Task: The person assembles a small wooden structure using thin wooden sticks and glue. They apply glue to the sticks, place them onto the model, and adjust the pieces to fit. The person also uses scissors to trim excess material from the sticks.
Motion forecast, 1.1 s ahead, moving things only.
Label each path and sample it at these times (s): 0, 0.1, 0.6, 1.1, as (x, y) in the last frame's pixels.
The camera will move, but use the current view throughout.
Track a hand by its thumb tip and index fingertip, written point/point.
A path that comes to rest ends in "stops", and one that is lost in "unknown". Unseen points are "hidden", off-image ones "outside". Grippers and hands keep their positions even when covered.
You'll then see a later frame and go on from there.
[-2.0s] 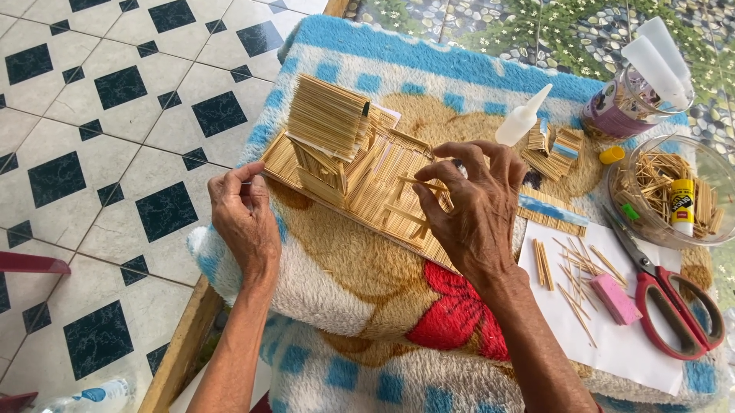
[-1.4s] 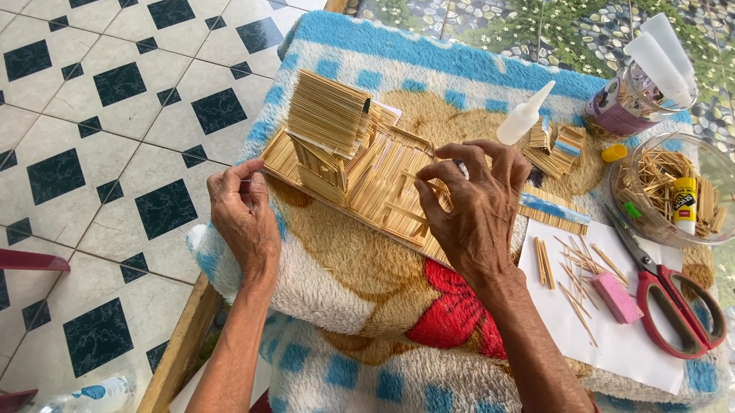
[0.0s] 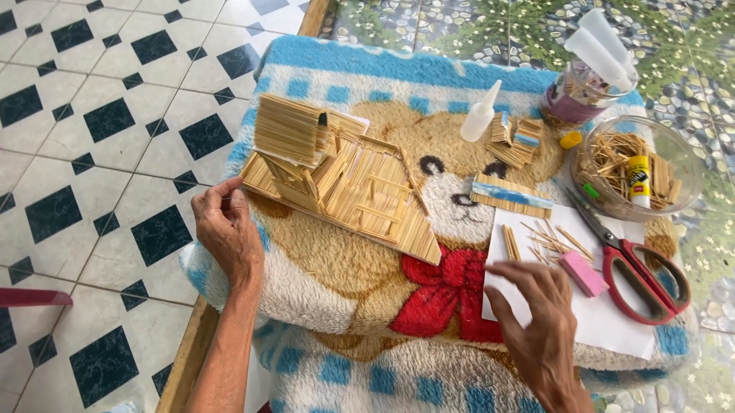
right hand: (487, 291)/(490, 267) (496, 323)/(500, 298) (494, 381)/(497, 364) (466, 399)/(462, 384)

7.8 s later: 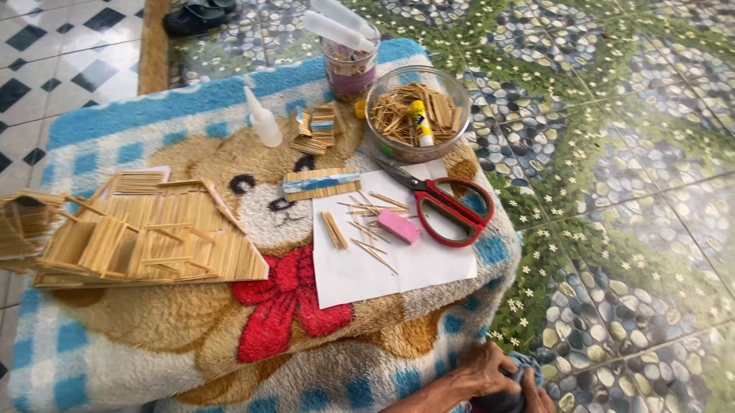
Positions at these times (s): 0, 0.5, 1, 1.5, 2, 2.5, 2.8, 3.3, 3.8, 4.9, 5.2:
red-handled scissors: (433, 198) (433, 198) (432, 197) (571, 277) outside outside outside outside outside (614, 390) (474, 221)
blue cloth rag: (523, 369) (517, 393) (516, 395) (521, 393) (517, 396) outside outside outside (514, 399) (507, 382) hidden
left hand: (519, 388)/(516, 372) (523, 384)/(517, 384) (505, 395)/(528, 374) (521, 398)/(526, 393) (522, 392)/(534, 382) (519, 409)/(517, 412) outside (511, 409)/outside (505, 384)/(507, 390) (500, 370)/(502, 366) (492, 364)/(496, 371)
right hand: (513, 393)/(532, 372) (577, 334)/(586, 315) (448, 225)/(448, 184) (575, 318)/(581, 273) outside outside outside outside outside outside/(630, 393) (481, 239)/(488, 213)

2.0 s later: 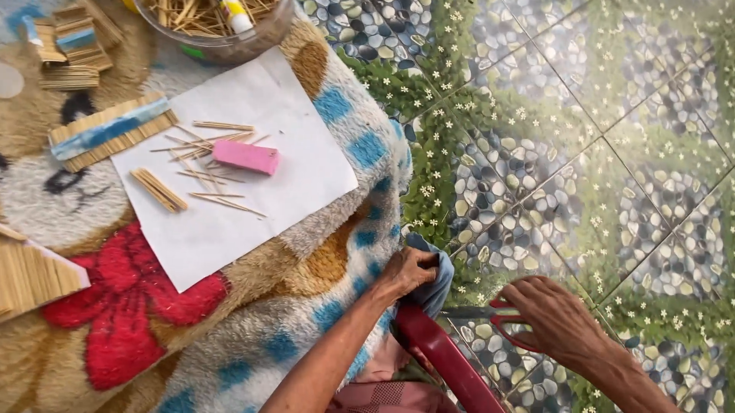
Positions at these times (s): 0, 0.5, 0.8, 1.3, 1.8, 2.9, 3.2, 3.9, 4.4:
red-handled scissors: (501, 315) (475, 294) (485, 305) (501, 305) (555, 292) (510, 241) (325, 122) (247, 96) (242, 90)
blue cloth rag: (434, 279) (442, 293) (446, 298) (444, 296) (432, 282) (420, 274) hidden hidden hidden
left hand: (437, 274)/(446, 261) (437, 290)/(435, 294) (439, 295)/(439, 298) (432, 291)/(435, 298) (423, 273)/(425, 277) (411, 265)/(413, 261) (386, 278)/(391, 283) outside outside
right hand: (504, 333)/(500, 299) (488, 318)/(478, 284) (497, 326)/(494, 294) (508, 334)/(510, 293) (554, 319)/(570, 287) (505, 265)/(521, 240) (333, 144)/(331, 107) (266, 63)/(259, 55) (257, 46)/(290, 23)

